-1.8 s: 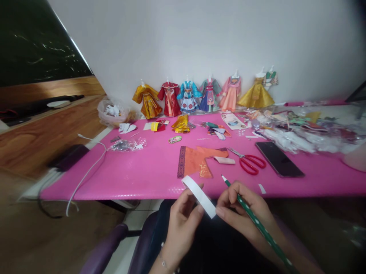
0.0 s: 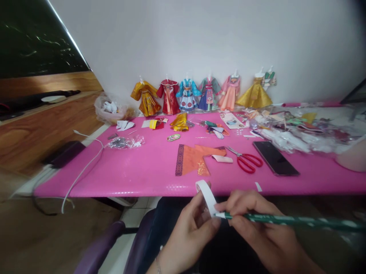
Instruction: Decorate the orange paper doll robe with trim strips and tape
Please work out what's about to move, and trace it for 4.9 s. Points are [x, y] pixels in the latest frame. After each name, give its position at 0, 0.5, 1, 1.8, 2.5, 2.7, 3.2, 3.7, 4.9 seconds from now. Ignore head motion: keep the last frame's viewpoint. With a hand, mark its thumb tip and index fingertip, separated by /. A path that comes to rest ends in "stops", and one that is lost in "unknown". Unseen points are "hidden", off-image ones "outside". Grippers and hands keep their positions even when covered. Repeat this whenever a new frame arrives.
white tape roll: [208, 199] [207, 202] [210, 206] [210, 208] [211, 209] stops
left hand: [226, 222]/[218, 186] [219, 219]/[222, 190] [224, 223]/[224, 194] [226, 224]/[225, 195] [227, 226]/[226, 198] [227, 226]/[226, 198] [228, 226]/[227, 199] [228, 227]/[228, 201] [232, 233]/[231, 208]
right hand: [232, 217]/[235, 224] [229, 216]/[233, 224] [232, 217]/[237, 227] [231, 218]/[237, 232] [231, 218]/[237, 233] [232, 218]/[238, 231] [231, 220]/[237, 232] [230, 218]/[236, 230] [231, 217]/[238, 229]

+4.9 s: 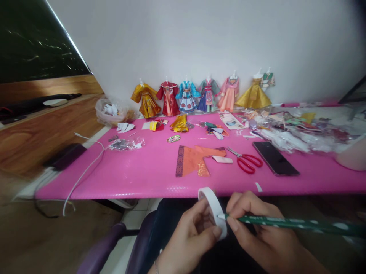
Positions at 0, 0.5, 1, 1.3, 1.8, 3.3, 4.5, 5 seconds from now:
left hand: [232, 233]/[232, 208] [231, 234]/[231, 206] [234, 238]/[234, 207] [233, 238]/[235, 207] [234, 238]/[235, 207] [221, 224]/[223, 200] [220, 225]/[223, 200] [222, 227]/[224, 201]
right hand: [231, 217]/[238, 229] [231, 218]/[238, 230] [233, 217]/[239, 229] [234, 218]/[239, 230] [233, 219]/[239, 229] [232, 215]/[230, 229] [233, 220]/[233, 233] [231, 217]/[233, 231]

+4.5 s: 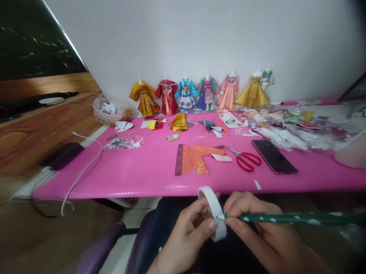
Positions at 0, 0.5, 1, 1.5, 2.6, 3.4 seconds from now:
green pencil with white dots: [289, 218] [290, 218] [290, 216] [291, 215] [292, 214] [293, 211]
left hand: [219, 224]/[222, 198] [221, 226]/[223, 200] [221, 226]/[224, 200] [222, 228]/[226, 201] [225, 229]/[228, 201] [226, 231]/[231, 206]

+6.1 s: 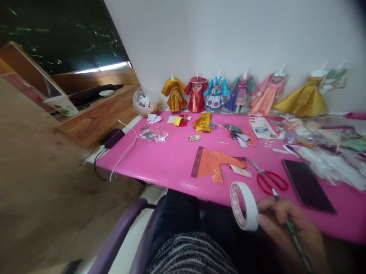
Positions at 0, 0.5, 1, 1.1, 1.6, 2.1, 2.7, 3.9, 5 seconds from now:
white tape roll: [244, 206] [230, 227] [221, 252] [219, 248] [227, 239] [222, 238] [228, 235] [232, 241] [232, 240]
green pencil with white dots: [293, 233] outside outside outside outside outside outside outside outside
right hand: [255, 215]/[277, 225] [240, 239]/[267, 252] [236, 264]/[266, 273] [233, 260]/[261, 268] [238, 255]/[266, 273] [266, 265]/outside outside outside outside

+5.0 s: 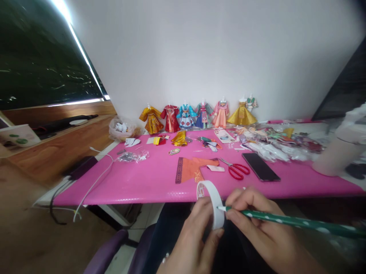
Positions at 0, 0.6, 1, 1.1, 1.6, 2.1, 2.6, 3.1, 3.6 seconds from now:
white tape roll: [212, 205] [212, 206] [212, 205] [213, 206] [213, 206] [210, 207] [200, 199] [202, 200] [199, 198]
green pencil with white dots: [290, 221] [292, 221] [293, 220] [293, 220] [294, 220] [295, 214] [248, 224] [250, 223] [244, 220]
left hand: [219, 236]/[220, 202] [219, 239]/[220, 205] [219, 238]/[220, 203] [219, 238]/[219, 203] [218, 237]/[220, 204] [222, 233]/[219, 203] [209, 216]/[204, 189] [212, 219]/[207, 192] [208, 215]/[204, 192]
right hand: [230, 208]/[238, 218] [231, 208]/[238, 218] [230, 209]/[237, 219] [230, 209]/[237, 219] [231, 208]/[236, 219] [233, 201]/[235, 205] [214, 220]/[221, 210] [215, 212]/[230, 209] [212, 210]/[229, 210]

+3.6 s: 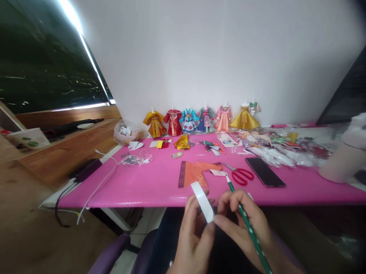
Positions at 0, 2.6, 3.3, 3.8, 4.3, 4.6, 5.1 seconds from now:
white tape roll: [203, 202] hidden hidden [187, 198] [189, 196] [191, 197] [194, 200]
green pencil with white dots: [249, 226] hidden [227, 155] stops
red-handled scissors: [238, 174] [238, 174] [238, 174] [239, 174] [221, 190] [217, 199] [217, 205]

